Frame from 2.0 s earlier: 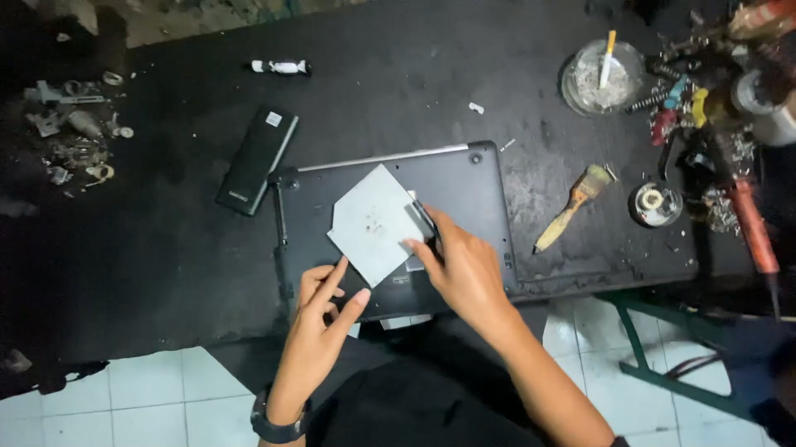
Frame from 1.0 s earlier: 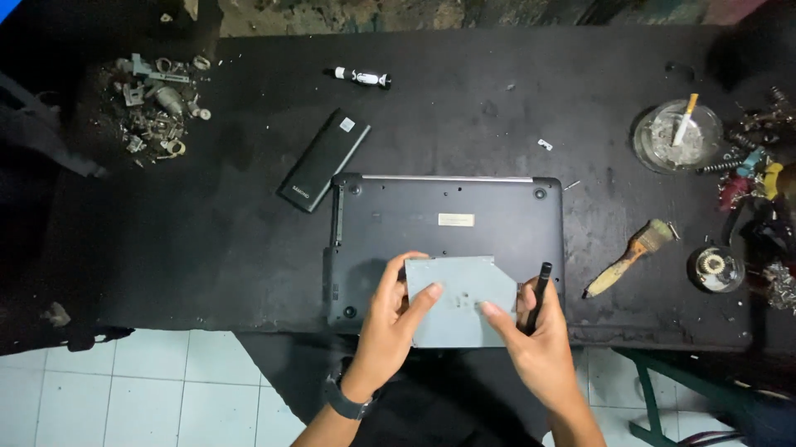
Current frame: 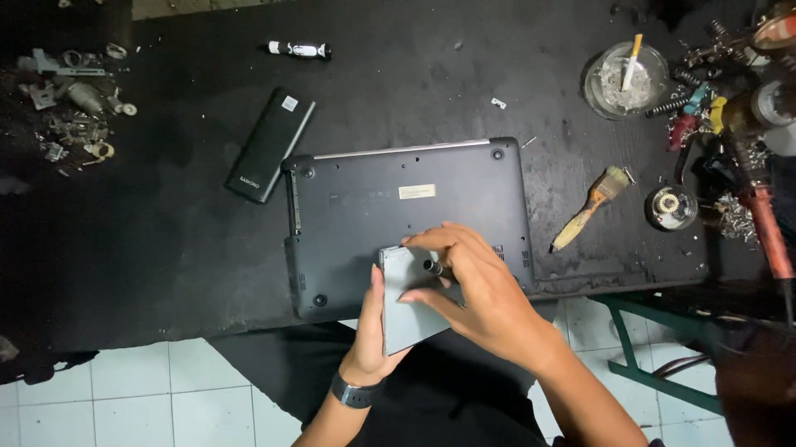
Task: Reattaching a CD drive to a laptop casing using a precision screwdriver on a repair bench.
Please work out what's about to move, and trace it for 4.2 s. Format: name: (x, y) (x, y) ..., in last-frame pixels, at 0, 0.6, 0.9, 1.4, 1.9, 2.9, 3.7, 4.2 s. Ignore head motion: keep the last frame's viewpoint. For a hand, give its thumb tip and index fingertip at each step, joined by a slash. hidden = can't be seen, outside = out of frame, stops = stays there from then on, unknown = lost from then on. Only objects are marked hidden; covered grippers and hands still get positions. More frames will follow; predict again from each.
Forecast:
slim CD drive: (413, 302) (401, 279) (410, 278) (414, 275) (411, 274) (386, 232) (381, 230) (380, 226)
gray metal drive cover: (415, 296) (509, 248) (589, 186) (595, 188) (589, 185) stops
black precision screwdriver: (439, 269) (637, 194) (692, 216) (680, 229) (672, 227) (685, 229) (590, 270) (502, 235)
left hand: (376, 268)/(433, 258) (337, 255)/(404, 227) (340, 271)/(393, 260) (402, 288)/(386, 244) (380, 283)/(374, 247) (373, 249)/(370, 214) (345, 245)/(352, 212) (338, 239)/(351, 211)
right hand: (403, 298)/(432, 271) (565, 206)/(618, 219) (648, 190)/(682, 217) (640, 206)/(673, 226) (641, 206)/(661, 227) (675, 228)/(647, 210) (615, 261)/(584, 264) (522, 236)/(497, 227)

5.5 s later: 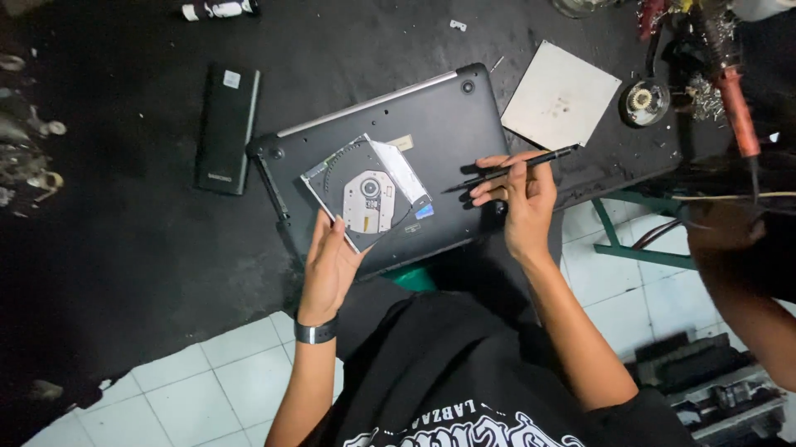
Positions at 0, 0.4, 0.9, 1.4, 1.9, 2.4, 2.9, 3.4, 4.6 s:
slim CD drive: (367, 192) (368, 194) (392, 185) (408, 192) stops
black precision screwdriver: (510, 170) (510, 168) (476, 153) (469, 143) (471, 148) (462, 162) (435, 180) (446, 180) (447, 176)
left hand: (337, 222)/(332, 187) (359, 219)/(331, 185) (399, 207)/(341, 184) (424, 211)/(394, 162) (430, 206)/(404, 161) (429, 206)/(402, 163) (425, 206)/(400, 162) (427, 208)/(400, 162) (421, 211)/(402, 170)
right hand: (521, 160)/(506, 164) (498, 171)/(515, 147) (460, 157)/(533, 105) (452, 152)/(513, 100) (455, 155)/(509, 107) (447, 166)/(493, 128) (426, 184)/(434, 166) (440, 182)/(460, 154) (436, 184)/(464, 154)

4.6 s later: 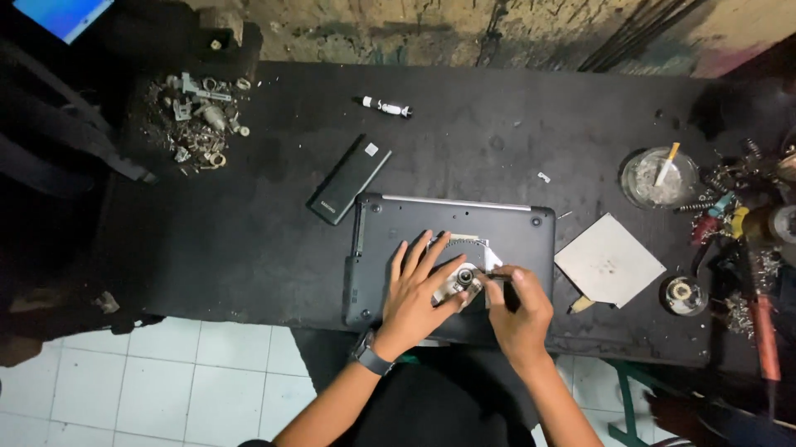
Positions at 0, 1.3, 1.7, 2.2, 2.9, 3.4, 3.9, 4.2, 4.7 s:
black precision screwdriver: (499, 276) (495, 282) (499, 280) (497, 277) (559, 286) (572, 289) (547, 290) (545, 290) (554, 291)
left hand: (468, 294)/(466, 257) (469, 292)/(469, 267) (468, 292)/(468, 267) (469, 292)/(466, 262) (475, 289)/(479, 274) (503, 236)/(502, 234) (500, 168)/(497, 169) (500, 166)/(498, 169) (504, 217)/(506, 206)
right hand: (486, 279)/(520, 264) (480, 288)/(505, 276) (489, 282)/(514, 270) (491, 281)/(515, 262) (528, 288)/(626, 276) (548, 289)/(640, 280) (527, 294)/(597, 276) (526, 295)/(592, 276) (544, 294)/(604, 276)

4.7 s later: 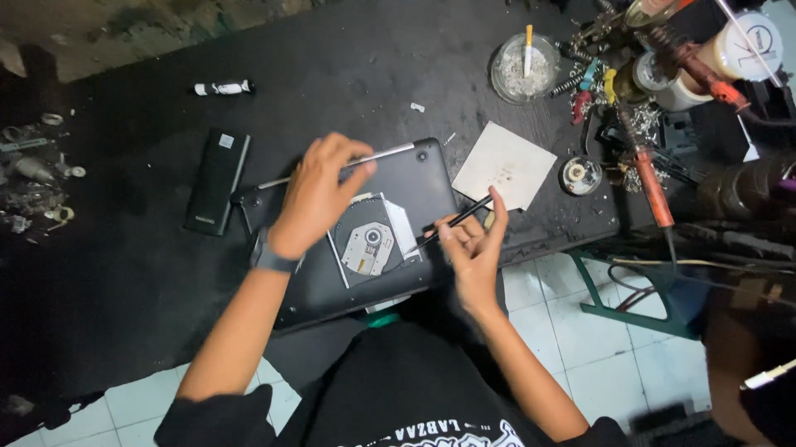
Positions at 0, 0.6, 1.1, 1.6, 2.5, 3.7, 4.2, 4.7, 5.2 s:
black precision screwdriver: (451, 222) (527, 223) (512, 234) (529, 228) (522, 212) (435, 251) (435, 260) (438, 287) (427, 263)
left hand: (372, 168)/(371, 156) (364, 258)/(347, 202) (364, 251)/(347, 206) (342, 253)/(334, 238) (384, 302)/(392, 305) (409, 289)/(402, 265) (357, 274)/(360, 266) (362, 287)/(370, 287) (366, 272)/(360, 254)
right hand: (443, 228)/(493, 190) (531, 213)/(567, 193) (522, 207)/(548, 190) (535, 223)/(570, 209) (524, 207)/(539, 201) (414, 253)/(412, 259) (433, 262)/(416, 256) (452, 285)/(450, 282) (401, 270)/(399, 260)

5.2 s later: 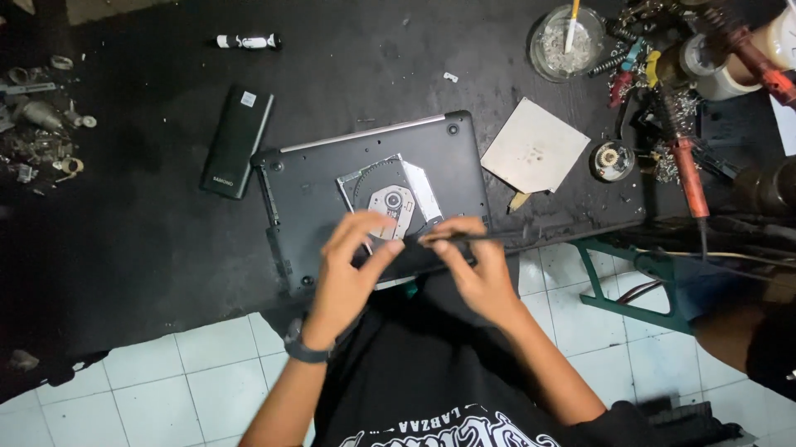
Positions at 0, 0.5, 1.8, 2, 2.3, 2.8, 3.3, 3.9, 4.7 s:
black precision screwdriver: (463, 237) (453, 178) (437, 183) (428, 193) (411, 201) (411, 207) (407, 227) (409, 206) (411, 203)
left hand: (400, 243)/(395, 224) (396, 215)/(391, 179) (413, 245)/(390, 180) (412, 246)/(390, 180) (412, 245)/(390, 180) (410, 244)/(391, 180) (403, 246)/(393, 182) (409, 243)/(391, 181) (409, 242)/(392, 181)
right hand: (435, 243)/(433, 232) (431, 203)/(487, 143) (417, 195)/(470, 155) (411, 201)/(454, 165) (401, 201)/(418, 176) (396, 213)/(414, 190) (398, 226)/(408, 211) (392, 210)/(406, 202) (399, 205)/(414, 191)

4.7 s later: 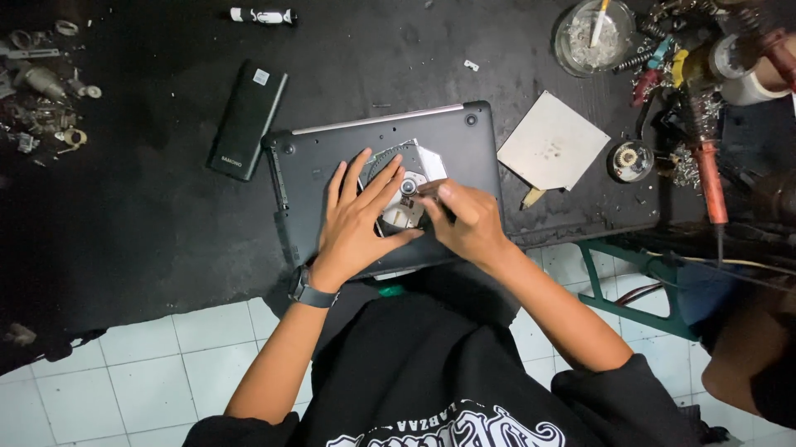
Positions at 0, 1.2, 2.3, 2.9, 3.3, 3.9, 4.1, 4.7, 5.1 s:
black precision screwdriver: (427, 192) (425, 193) (412, 217) (412, 217) (428, 185) (430, 184) (416, 213) (404, 227) (427, 193)
right hand: (414, 195)/(432, 181) (414, 196)/(429, 187) (410, 220)/(407, 213) (408, 221)/(405, 212) (418, 194)/(427, 168) (417, 193)/(430, 168) (403, 217)/(413, 206) (406, 220)/(411, 211) (413, 197)/(429, 205)

